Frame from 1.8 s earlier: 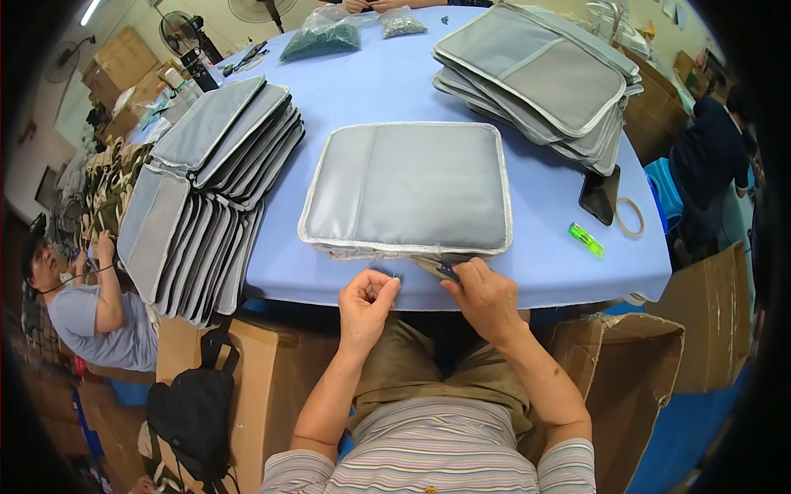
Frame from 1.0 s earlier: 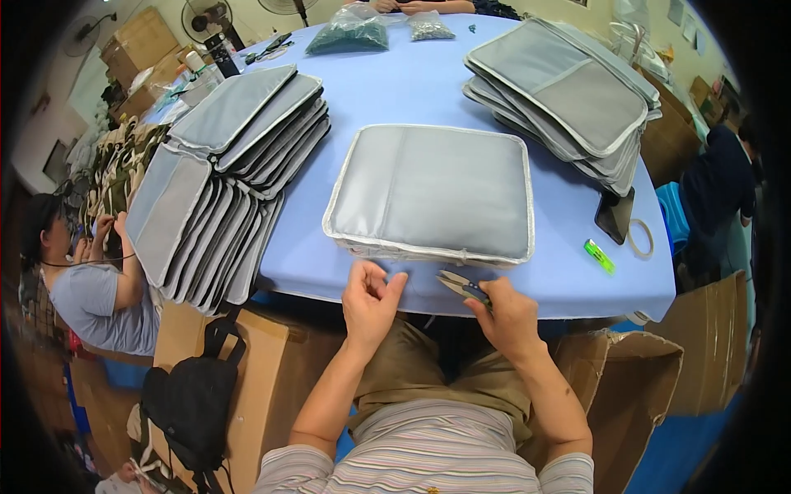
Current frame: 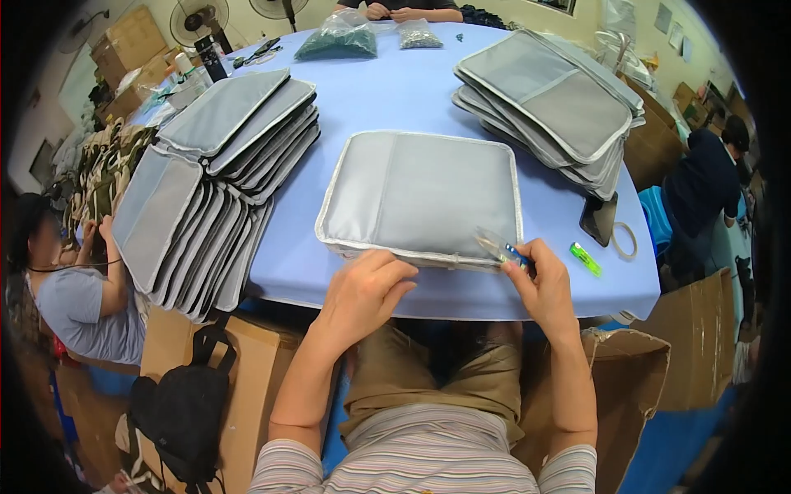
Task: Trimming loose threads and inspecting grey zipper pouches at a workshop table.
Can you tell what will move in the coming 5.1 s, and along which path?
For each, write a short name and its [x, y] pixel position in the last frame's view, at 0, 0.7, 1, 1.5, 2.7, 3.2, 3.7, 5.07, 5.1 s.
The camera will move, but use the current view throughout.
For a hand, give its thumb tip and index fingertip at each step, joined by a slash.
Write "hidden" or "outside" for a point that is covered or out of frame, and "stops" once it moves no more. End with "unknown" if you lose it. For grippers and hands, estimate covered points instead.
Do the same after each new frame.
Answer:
grey zipper pouch: [421, 198] [439, 184] [441, 185] [444, 186] [443, 187] [442, 190] [438, 190] [438, 198] [439, 198]
blue and green thread snips: [507, 252] [500, 256] [495, 246] [494, 241] [504, 250] [505, 257] [503, 258] [507, 271] [507, 271]
left hand: [407, 284]/[410, 272] [449, 223]/[445, 221] [456, 216]/[451, 213] [463, 218]/[458, 215] [470, 223]/[465, 225] [471, 235]/[467, 233] [470, 236]/[467, 233] [473, 256]/[481, 251] [473, 257]/[481, 251]
right hand: [506, 265]/[522, 255] [493, 272]/[511, 260] [490, 259]/[510, 246] [490, 252]/[507, 240] [499, 260]/[509, 258] [500, 267]/[511, 266] [498, 268]/[509, 268] [503, 282]/[517, 281] [503, 282]/[517, 280]

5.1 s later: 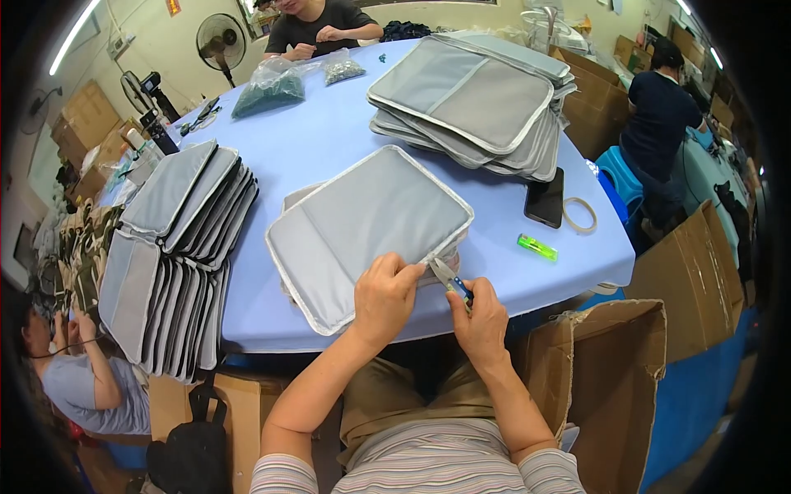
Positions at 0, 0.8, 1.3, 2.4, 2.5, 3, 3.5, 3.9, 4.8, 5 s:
grey zipper pouch: [370, 228] [369, 229] [369, 230] [353, 203] [282, 167] [334, 214] [386, 224] [388, 218] [399, 219] [400, 219]
blue and green thread snips: [452, 282] [452, 279] [452, 279] [479, 267] [479, 264] [507, 258] [510, 253] [456, 288] [420, 274] [423, 275]
left hand: [413, 277]/[419, 269] [413, 278]/[419, 271] [412, 281]/[418, 271] [338, 235]/[337, 235] [258, 210]/[257, 208] [337, 263]/[333, 265] [450, 352]/[454, 340] [379, 287]/[376, 279] [370, 274]/[366, 272] [372, 274]/[367, 272]
right hand: [450, 293]/[466, 288] [449, 291]/[467, 288] [449, 290]/[467, 287] [472, 275]/[481, 275] [475, 273]/[483, 271] [500, 274]/[504, 269] [507, 272]/[509, 264] [446, 300]/[462, 284] [423, 286]/[437, 269] [424, 286]/[436, 271]

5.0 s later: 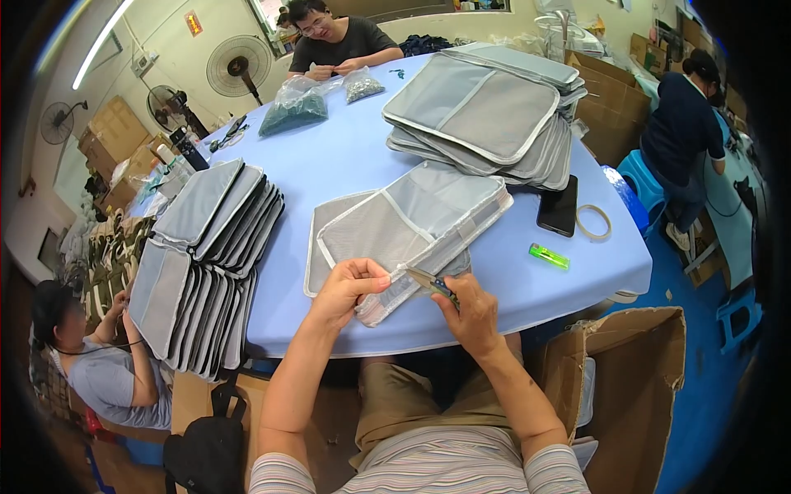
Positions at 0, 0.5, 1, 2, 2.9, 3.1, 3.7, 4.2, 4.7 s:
grey zipper pouch: [414, 231] [414, 231] [411, 231] [403, 227] [401, 227] [401, 228] stops
blue and green thread snips: [434, 284] [434, 285] [443, 284] [448, 291] [450, 291] [449, 293] [448, 293] [476, 278] [443, 298]
left hand: [386, 282]/[381, 281] [389, 284]/[384, 282] [404, 283]/[398, 281] [410, 289]/[410, 287] stops
right hand: [435, 294]/[446, 280] [435, 297]/[448, 283] [442, 298]/[456, 284] [449, 303]/[465, 295] [449, 303]/[467, 296] [450, 304]/[467, 297] [449, 305]/[464, 296] [473, 293]/[478, 288] [441, 308]/[455, 294]

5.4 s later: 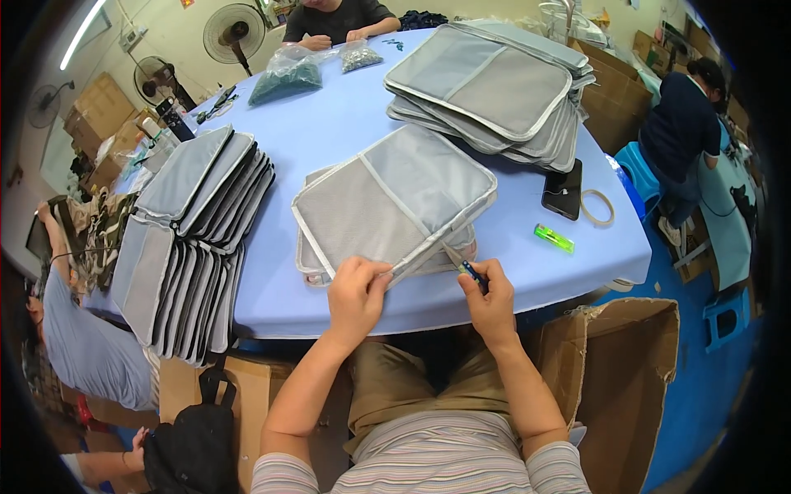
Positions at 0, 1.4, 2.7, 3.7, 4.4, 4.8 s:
grey zipper pouch: [394, 204] [395, 209] [382, 203] [339, 248] [340, 238] [349, 235]
blue and green thread snips: [466, 267] [421, 264] [519, 227] [423, 181] [514, 220] [536, 209]
left hand: [386, 276]/[386, 269] [359, 266]/[358, 262] [352, 288]/[348, 278] [294, 321]/[292, 317] [323, 289]/[319, 284] [341, 294]/[315, 268]
right hand: [458, 276]/[469, 270] [424, 274]/[434, 255] [515, 242]/[513, 232] [415, 198]/[427, 178] [503, 239]/[498, 234] [527, 211]/[525, 220]

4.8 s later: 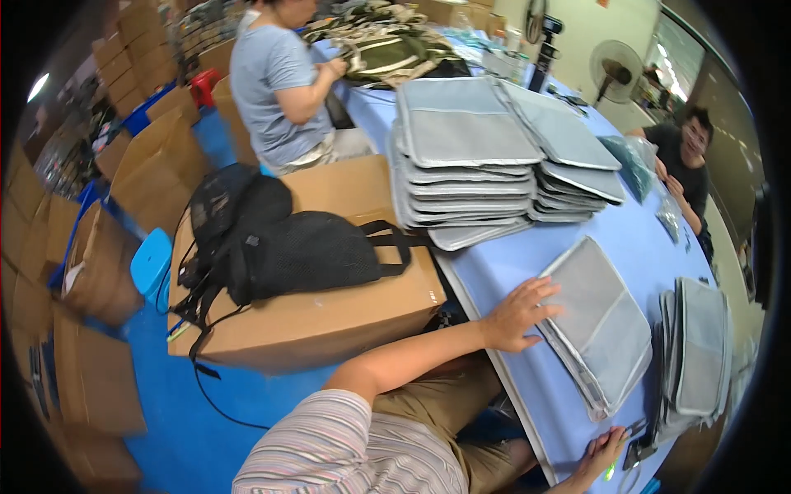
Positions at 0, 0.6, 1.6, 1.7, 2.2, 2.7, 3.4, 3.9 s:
grey zipper pouch: [595, 324] [618, 314] [633, 338] [630, 337] [624, 336] [627, 347] [618, 355] [614, 356]
blue and green thread snips: [628, 435] [627, 434] [613, 402] [620, 416] [620, 444] stops
green lighter: [609, 471] [609, 471] [609, 471] [609, 471] [617, 447] [619, 448] [581, 428] [524, 429]
left hand: [538, 334]/[560, 307] [567, 298]/[596, 270] [600, 350]/[610, 329] [601, 355]/[606, 330] [607, 344]/[597, 329] [587, 374]/[586, 350] [568, 385]/[576, 365] [561, 380]/[573, 362]
right hand: [622, 429]/[615, 431] [619, 429]/[608, 429] [594, 399]/[603, 400] [606, 409]/[613, 413] [603, 441]/[614, 442] [607, 448]/[611, 450] [564, 426]/[560, 419] [511, 427]/[515, 427]

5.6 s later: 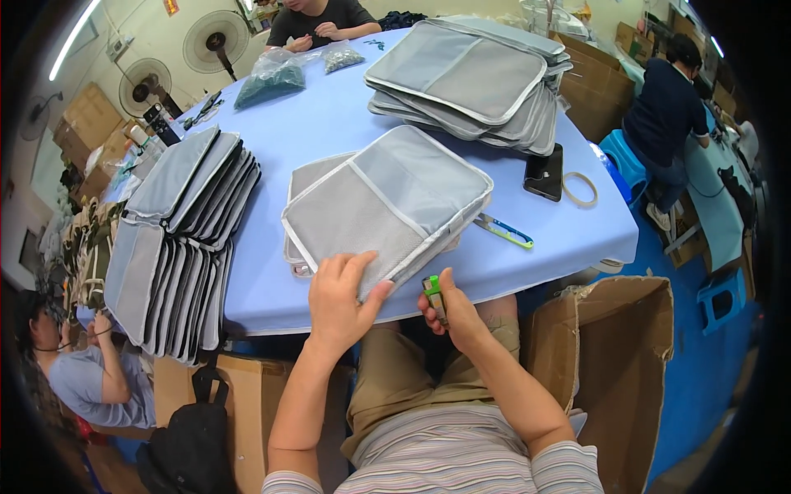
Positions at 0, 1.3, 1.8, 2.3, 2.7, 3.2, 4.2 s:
grey zipper pouch: [387, 207] [385, 201] [384, 205] [383, 206] [384, 207] [384, 205] [373, 190]
green lighter: [434, 295] [432, 303] [428, 304] [425, 301] [424, 297] [422, 290] [575, 204]
left hand: [386, 286]/[370, 261] [389, 300]/[396, 292] [388, 300]/[396, 294] [389, 299]/[397, 293] [392, 299]/[396, 293] [393, 297]/[397, 291] [331, 249]/[329, 244]
right hand: [444, 266]/[423, 306] [435, 274]/[424, 312] [432, 274]/[421, 312] [429, 274]/[420, 310] [429, 276]/[419, 310] [432, 269]/[422, 306] [575, 212]/[585, 199]

